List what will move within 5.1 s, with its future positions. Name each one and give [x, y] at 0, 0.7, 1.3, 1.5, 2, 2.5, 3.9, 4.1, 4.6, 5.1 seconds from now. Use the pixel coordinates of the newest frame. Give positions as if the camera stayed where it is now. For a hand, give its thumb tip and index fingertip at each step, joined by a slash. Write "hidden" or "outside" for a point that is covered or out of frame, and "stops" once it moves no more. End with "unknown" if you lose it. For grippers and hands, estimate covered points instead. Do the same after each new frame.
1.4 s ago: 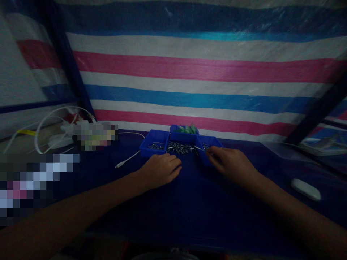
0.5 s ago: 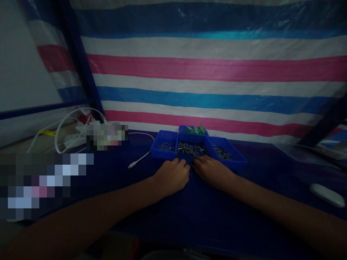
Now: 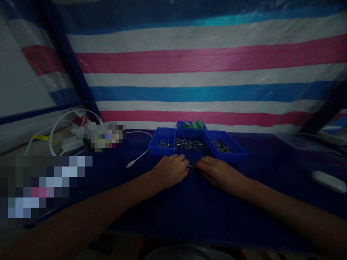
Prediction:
small silver screw: [191, 166] [199, 168] [197, 169] [198, 169] [196, 169] [199, 168] [200, 168] [200, 168] [199, 166] [199, 165]
left hand: [188, 170]/[185, 168] [195, 169]/[192, 170] [197, 172]/[197, 171] [198, 172]/[198, 171] [194, 172]/[194, 171] [197, 171]/[192, 170] [192, 169]/[189, 171] [192, 169]/[190, 170] [193, 167]/[189, 168] [193, 166]/[190, 167]
right hand: [202, 171]/[195, 171] [204, 171]/[204, 173] [204, 172]/[205, 175] [203, 172]/[205, 175] [204, 174]/[202, 172] [204, 171]/[205, 173] [206, 170]/[208, 172] stops

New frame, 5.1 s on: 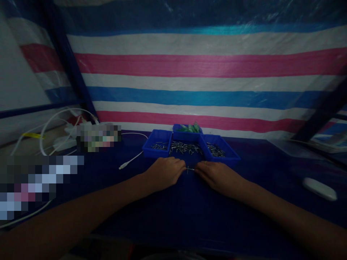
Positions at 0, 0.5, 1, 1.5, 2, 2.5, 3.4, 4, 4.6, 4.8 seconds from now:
small silver screw: [191, 169] [191, 170] [192, 171] [191, 165] [210, 146] hidden hidden hidden hidden hidden
left hand: [185, 169]/[182, 171] [185, 170]/[181, 171] [183, 170]/[182, 170] [185, 168]/[184, 166] [188, 178]/[190, 176] [184, 172]/[186, 171] [187, 172]/[187, 171] [184, 175]/[185, 174] [187, 174]/[187, 173] [186, 172]/[186, 171]
right hand: [198, 172]/[200, 176] [198, 171]/[200, 176] [197, 173]/[198, 173] [198, 168]/[199, 171] [213, 150]/[215, 148] [194, 173]/[193, 173] [194, 172]/[193, 174] [193, 175]/[190, 173] [194, 174]/[195, 177] [194, 174]/[195, 176]

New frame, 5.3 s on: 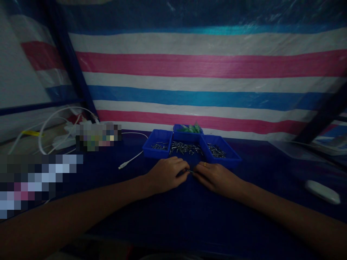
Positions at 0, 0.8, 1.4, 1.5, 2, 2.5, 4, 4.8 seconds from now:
small silver screw: [191, 171] [192, 173] [190, 170] [190, 171] [192, 173] [191, 171] [187, 161] hidden
left hand: [188, 174]/[188, 172] [190, 175]/[191, 173] [187, 174]/[188, 173] [188, 175]/[188, 174] [190, 176]/[189, 175] [187, 173]/[186, 173] [180, 163]/[178, 165] [159, 143]/[156, 145]
right hand: [196, 175]/[197, 177] [196, 177]/[197, 180] [194, 177]/[193, 175] [194, 176]/[194, 175] [195, 177]/[196, 178] [196, 176]/[197, 177] [196, 174]/[192, 171] [195, 173]/[190, 162]

